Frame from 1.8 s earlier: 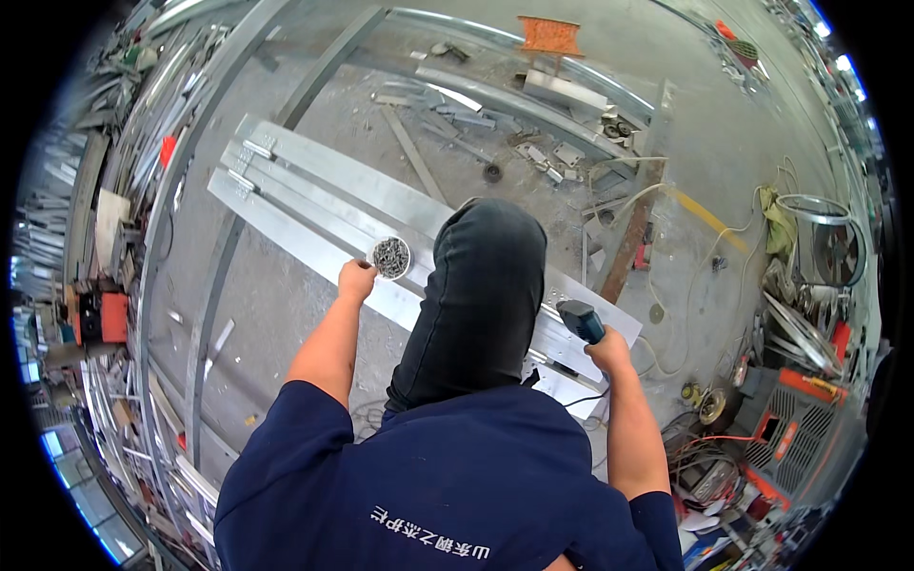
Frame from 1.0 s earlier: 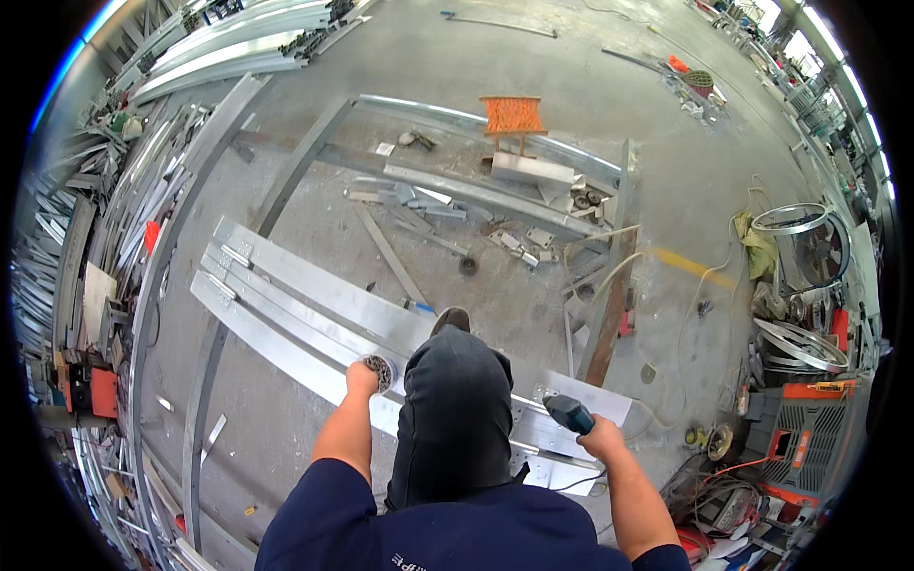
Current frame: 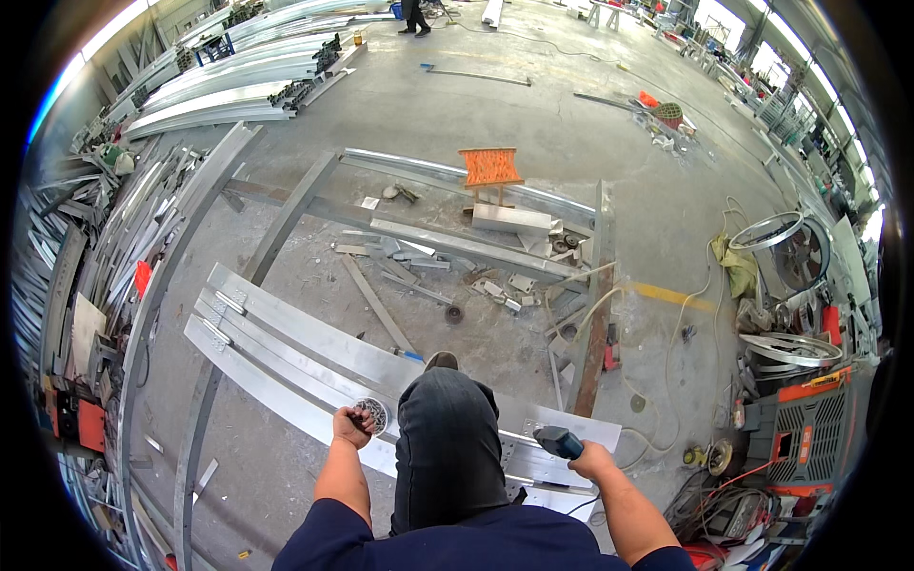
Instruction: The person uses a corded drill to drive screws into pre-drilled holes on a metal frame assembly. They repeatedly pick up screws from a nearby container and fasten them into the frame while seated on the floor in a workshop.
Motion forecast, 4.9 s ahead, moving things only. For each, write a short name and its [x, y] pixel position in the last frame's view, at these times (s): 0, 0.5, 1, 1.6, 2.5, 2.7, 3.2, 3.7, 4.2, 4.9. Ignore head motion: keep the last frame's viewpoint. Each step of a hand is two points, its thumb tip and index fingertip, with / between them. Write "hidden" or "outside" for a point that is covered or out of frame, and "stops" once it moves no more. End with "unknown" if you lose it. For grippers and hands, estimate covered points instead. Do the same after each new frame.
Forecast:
blue and grey corded drill: [560, 443] [559, 440] [618, 478] [630, 499] [641, 507] [640, 509] [641, 511] [643, 511] [644, 513] [627, 498]
handful of small screws: [360, 420] [348, 365] [521, 348] [574, 425] [550, 432] [553, 434] [561, 430] stops
left hand: [354, 408]/[355, 414] [340, 347]/[348, 354] [531, 341]/[533, 354] [592, 420]/[587, 428] [565, 427]/[565, 429] [572, 426]/[570, 431] [580, 419]/[581, 421] [584, 414]/[581, 423] [596, 416]/[592, 425] [588, 412]/[577, 423]
right hand: [570, 465]/[578, 452] [564, 463]/[571, 452] [610, 521]/[618, 501] [620, 544]/[626, 520] [626, 551]/[629, 529] [625, 553]/[628, 530] [625, 555]/[629, 531] [627, 555]/[632, 531] [632, 560]/[635, 532] [612, 543]/[626, 517]

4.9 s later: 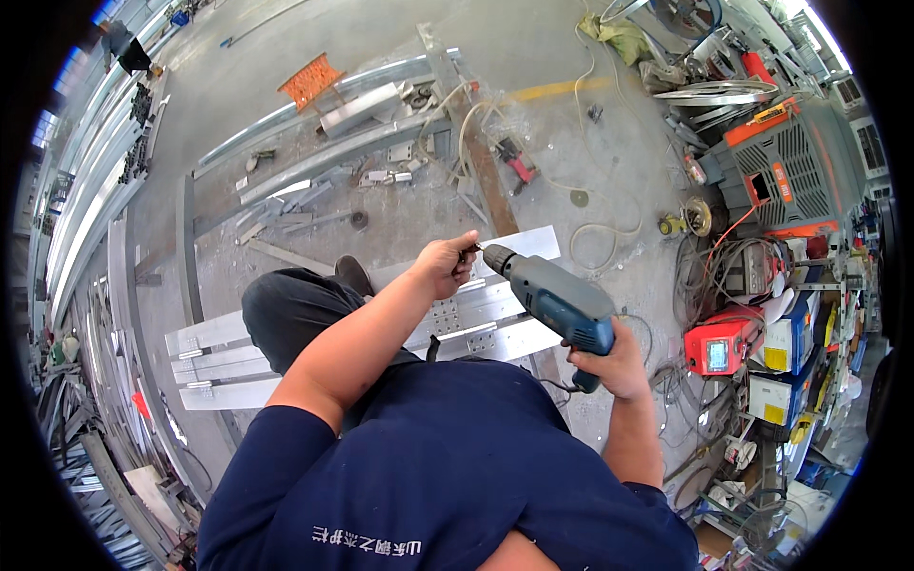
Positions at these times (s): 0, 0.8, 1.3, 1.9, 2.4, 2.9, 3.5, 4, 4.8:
blue and grey corded drill: [560, 303] [474, 295] [472, 293] [473, 289] [479, 296] [485, 294] [472, 284] stops
left hand: [475, 233]/[471, 250] [463, 283]/[471, 284] [463, 281]/[471, 283] [460, 274]/[456, 296] [472, 273]/[481, 288] [476, 271]/[487, 287] [461, 264]/[477, 275] stops
right hand: [572, 360]/[575, 324] [496, 325]/[496, 288] [496, 320]/[493, 285] [496, 312]/[493, 281] [502, 316]/[496, 281] [509, 306]/[498, 273] [499, 289]/[486, 266] stops

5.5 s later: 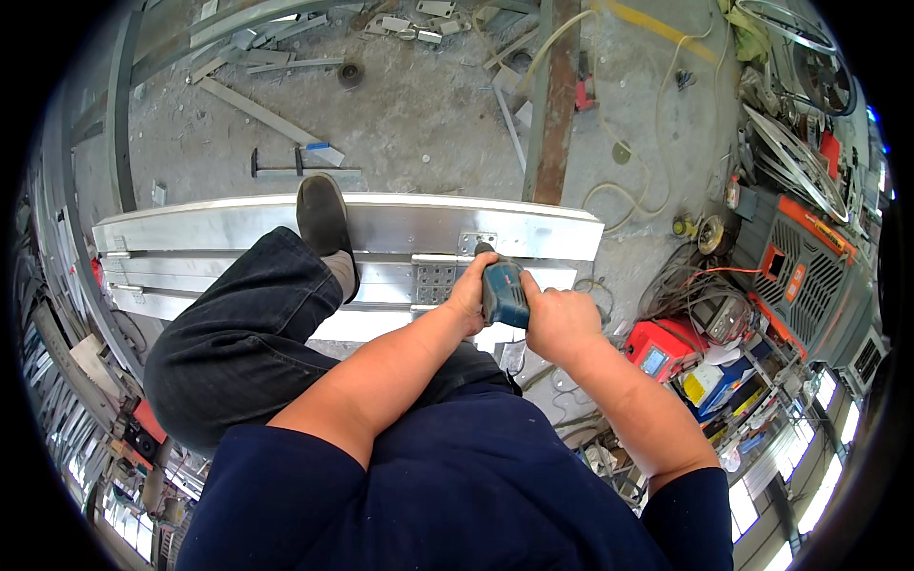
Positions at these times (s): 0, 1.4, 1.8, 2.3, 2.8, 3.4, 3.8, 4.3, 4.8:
blue and grey corded drill: [504, 293] [510, 285] [504, 287] [510, 271] [505, 278] [587, 405] [600, 454] [608, 463] [616, 473]
handful of small screws: hidden hidden hidden hidden hidden [498, 315] [532, 334] [533, 333] [550, 343]
small metal screw: hidden hidden hidden hidden hidden hidden [558, 338] [569, 324] [586, 334]
left hand: [495, 253]/[510, 272] [496, 248]/[506, 272] [493, 239]/[502, 267] [494, 236]/[500, 264] [490, 221]/[485, 234] [515, 307]/[523, 304] [556, 325]/[563, 317] [565, 322]/[565, 323] [583, 327]/[575, 332]
right hand: [540, 320]/[530, 276] [545, 313]/[531, 267] [539, 313]/[527, 266] [542, 304]/[531, 265] [526, 313]/[533, 285] [567, 434]/[578, 417] [573, 485]/[587, 463] [581, 494]/[592, 472] [587, 508]/[600, 480]

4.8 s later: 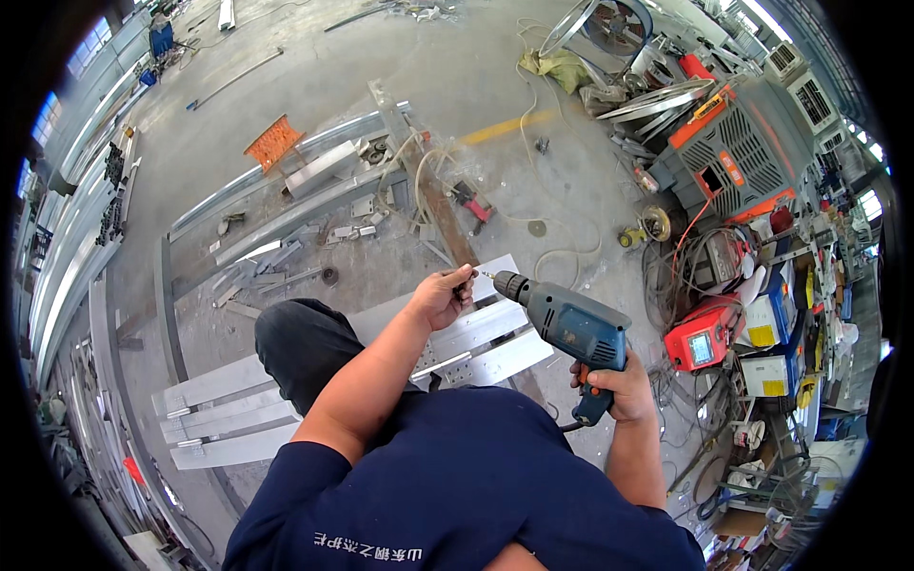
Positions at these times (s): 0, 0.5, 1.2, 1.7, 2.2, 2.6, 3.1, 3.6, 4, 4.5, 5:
blue and grey corded drill: [576, 325] [574, 327] [507, 326] [464, 337] [443, 337] [443, 335] [443, 338] [457, 321] [453, 324] [452, 314] [448, 318]
left hand: [468, 266]/[471, 276] [469, 265]/[471, 280] [448, 295]/[450, 301] [445, 324]/[451, 328] [436, 328]/[440, 331] [437, 327]/[442, 332] [437, 330]/[444, 333] [444, 298]/[439, 330] [441, 305]/[449, 321] [438, 302]/[449, 314] [432, 306]/[448, 313]
right hand: [592, 379]/[585, 354] [590, 380]/[583, 354] [525, 367]/[530, 334] [493, 365]/[487, 330] [472, 360]/[463, 325] [471, 360]/[462, 324] [470, 360]/[463, 326] [480, 335]/[469, 309] [479, 329]/[463, 305] [477, 308]/[458, 292] [472, 310]/[455, 297]

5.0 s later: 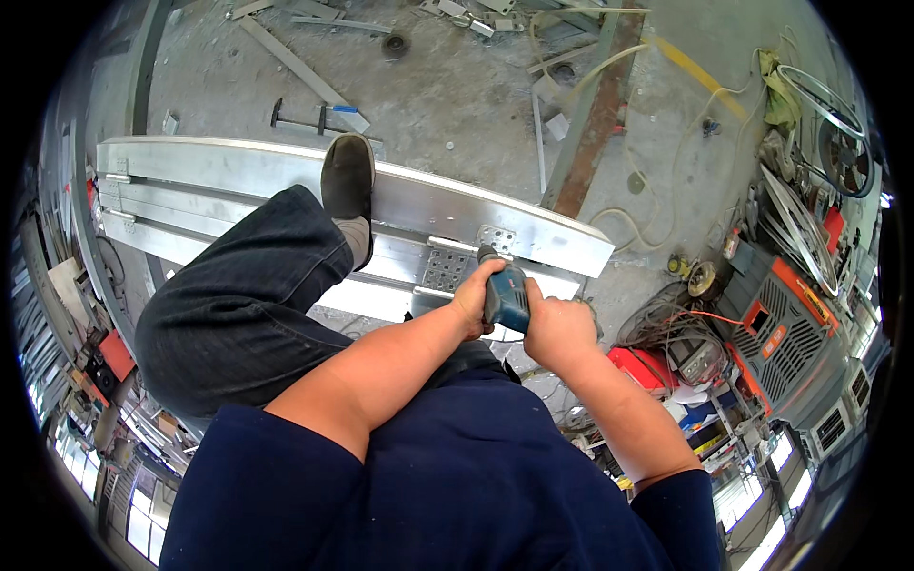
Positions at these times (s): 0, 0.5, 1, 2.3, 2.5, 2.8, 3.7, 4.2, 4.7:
blue and grey corded drill: [507, 297] [506, 297] [505, 297] [503, 294] [503, 296] [503, 293] [514, 295] [520, 310] [589, 411]
left hand: [501, 259]/[510, 279] [501, 259]/[510, 280] [501, 257]/[508, 281] [499, 260]/[508, 281] [499, 258]/[506, 279] [498, 256]/[502, 280] [503, 258]/[505, 288] [506, 256]/[491, 281] [540, 303]/[518, 307]
right hand: [539, 328]/[535, 284] [538, 328]/[534, 284] [538, 327]/[533, 286] [538, 322]/[531, 282] [536, 320]/[529, 281] [536, 319]/[531, 281] [537, 320]/[538, 288] [526, 355]/[538, 325] [577, 458]/[574, 429]

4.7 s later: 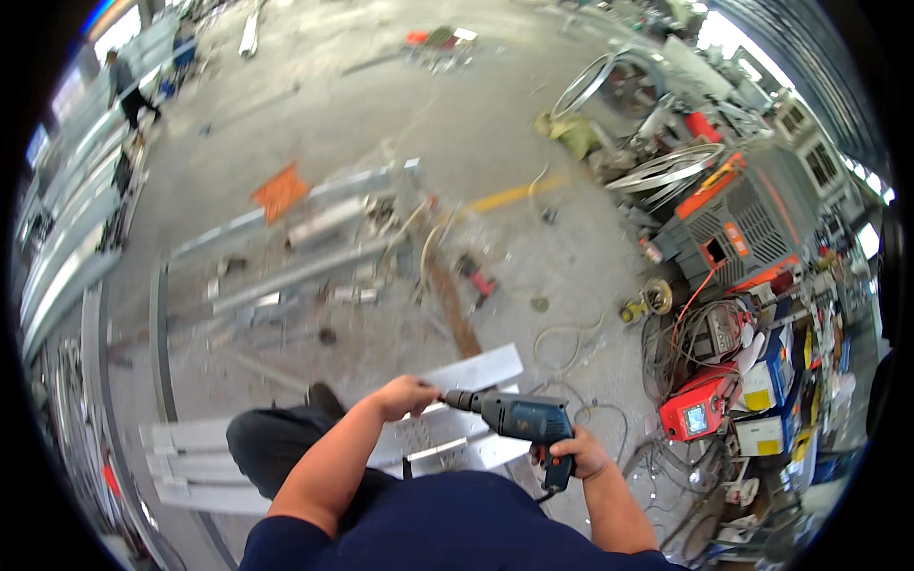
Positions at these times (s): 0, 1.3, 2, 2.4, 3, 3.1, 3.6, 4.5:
blue and grey corded drill: [524, 418] [545, 423] stops
left hand: [441, 391]/[435, 403] [433, 352]/[431, 366] [431, 359]/[432, 364] [442, 372]/[447, 377] [440, 362]/[447, 366] [439, 360]/[445, 363] [439, 362]/[441, 361] [442, 356]/[443, 372]
right hand: [556, 453]/[538, 441] [567, 467]/[553, 441] [565, 470]/[556, 446] stops

